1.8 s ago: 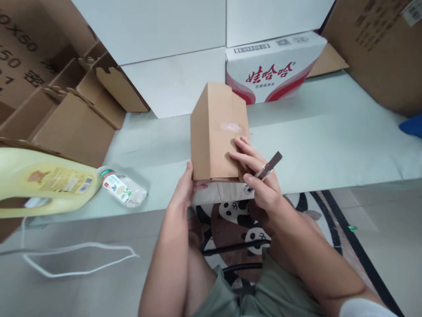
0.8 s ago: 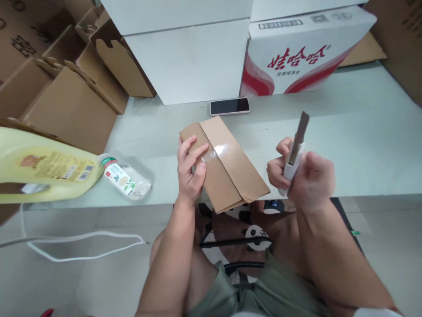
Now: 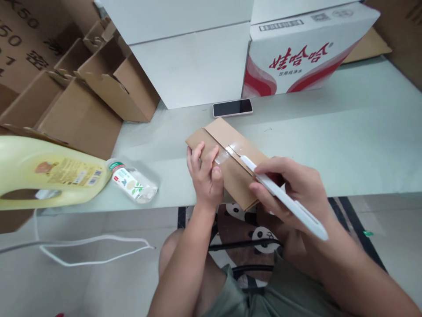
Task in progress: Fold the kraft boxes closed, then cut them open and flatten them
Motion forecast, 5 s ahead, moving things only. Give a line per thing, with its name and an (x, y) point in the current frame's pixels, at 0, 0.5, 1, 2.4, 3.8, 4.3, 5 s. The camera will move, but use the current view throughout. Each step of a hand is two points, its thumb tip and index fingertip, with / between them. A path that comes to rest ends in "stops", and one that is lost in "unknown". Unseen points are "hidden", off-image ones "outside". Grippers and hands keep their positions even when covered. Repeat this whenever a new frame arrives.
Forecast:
kraft cardboard box: (226, 161) (229, 155) (231, 154) (227, 152) (234, 144) (236, 174) (208, 132)
white utility knife: (280, 194) (258, 190) (256, 189) (288, 146) stops
left hand: (216, 168)/(218, 148) (218, 165)/(221, 149) (219, 165)/(222, 149) (190, 158)/(171, 148) (176, 157)/(176, 157) unknown
right hand: (253, 182)/(257, 177) (244, 176)/(239, 179) (246, 176)/(242, 183) (259, 173)/(250, 153) (288, 147)/(280, 148) (314, 140)/(294, 147) (268, 163)/(275, 131)

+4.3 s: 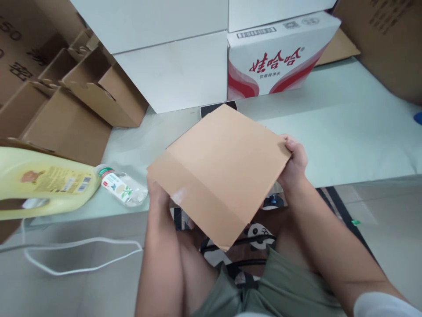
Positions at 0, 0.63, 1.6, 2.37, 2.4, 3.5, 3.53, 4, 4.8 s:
kraft cardboard box: (221, 173) (192, 135) (217, 133) (234, 145) (234, 147) (221, 177) (222, 180) (362, 106) (336, 45)
right hand: (286, 137)/(272, 145) (245, 161)/(253, 131) (263, 148)/(254, 140) (289, 133)/(271, 136) (287, 133)/(271, 136) (279, 162)/(262, 167) (274, 166)/(262, 169) (397, 161)/(392, 172) (271, 140)/(268, 136)

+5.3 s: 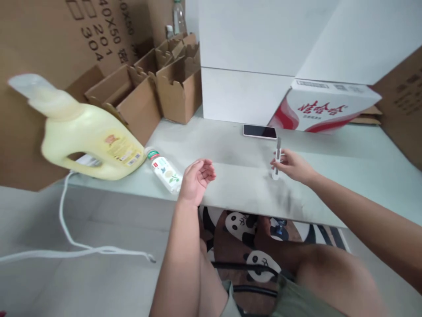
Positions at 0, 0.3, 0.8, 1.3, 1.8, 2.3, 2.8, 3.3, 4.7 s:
kraft cardboard box: (179, 88) (179, 88) (205, 132) (259, 175) (253, 172) (254, 172) (251, 176) (232, 159) (245, 187)
white utility knife: (277, 159) (213, 115) (234, 125) (323, 172) (341, 183) (317, 173) (329, 177) (312, 182) (391, 188)
left hand: (204, 160)/(209, 163) (188, 160)/(195, 162) (159, 170)/(167, 179) (225, 167)/(227, 150) (245, 171)/(233, 154) (260, 172)/(241, 163) (249, 165)/(233, 147) (211, 151)/(210, 148) (247, 165)/(240, 155)
right hand: (272, 163)/(274, 158) (201, 122)/(200, 115) (224, 131)/(225, 130) (308, 172)/(302, 161) (318, 180)/(318, 166) (300, 175)/(300, 159) (315, 177)/(302, 178) (297, 173)/(282, 172) (353, 183)/(342, 192)

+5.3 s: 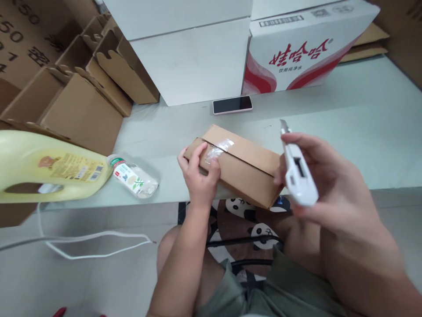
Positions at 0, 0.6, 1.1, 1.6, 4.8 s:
kraft cardboard box: (237, 165) (240, 164) (242, 164) (242, 167) (250, 170)
white utility knife: (296, 167) (259, 189) (251, 186) (362, 149) hidden
left hand: (215, 157)/(205, 145) (217, 159)/(207, 148) (216, 159)/(207, 148) (210, 158)/(202, 146) (190, 173)/(191, 172)
right hand: (291, 208)/(281, 139) (241, 185)/(237, 184) (239, 185)/(235, 187) (263, 183)/(260, 165) (320, 137)/(307, 153)

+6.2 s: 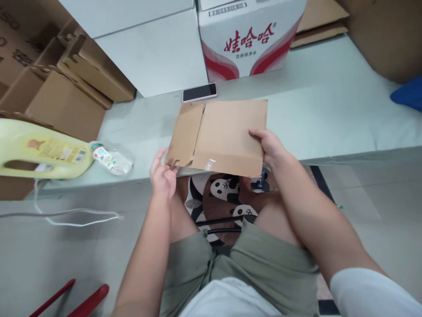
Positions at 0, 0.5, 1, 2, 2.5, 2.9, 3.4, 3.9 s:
kraft cardboard box: (221, 137) (220, 133) outside (260, 29) hidden hidden hidden hidden
kraft cardboard box: (104, 70) (104, 70) (104, 70) (104, 70) (104, 70) (104, 70) (83, 91) (150, 116)
white utility knife: (219, 128) (219, 128) (219, 128) (219, 131) (170, 115) (64, 70) (74, 77) (149, 90)
left hand: (170, 160)/(167, 149) (167, 144)/(169, 140) (186, 153)/(187, 147) (188, 160)/(187, 150) (168, 156)/(172, 152) (162, 149)/(165, 146) (161, 150)/(164, 148) (98, 149)/(74, 143)
right hand: (245, 132)/(245, 130) (262, 133)/(265, 137) (387, 56)/(391, 64) (213, 128)/(225, 129) (167, 127)/(170, 113) (68, 88)/(69, 87) (86, 82)/(87, 89) (141, 107)/(150, 107)

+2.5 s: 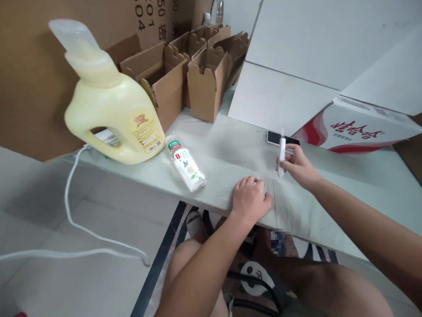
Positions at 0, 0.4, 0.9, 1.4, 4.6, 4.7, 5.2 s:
kraft cardboard box: (208, 84) (208, 84) (213, 90) (257, 142) (284, 164) (291, 161) (296, 173)
white utility knife: (282, 153) (230, 72) (219, 76) (334, 141) hidden (384, 211) (384, 211)
left hand: (266, 193)/(264, 188) (264, 184)/(263, 180) (265, 185)/(265, 182) (251, 169)/(239, 152) (316, 180)/(296, 167) (317, 178)/(299, 170) (320, 193)/(304, 188)
right hand: (279, 164)/(283, 151) (219, 85)/(219, 84) (225, 86)/(219, 90) (306, 148)/(308, 150) outside outside (376, 210)/(378, 199)

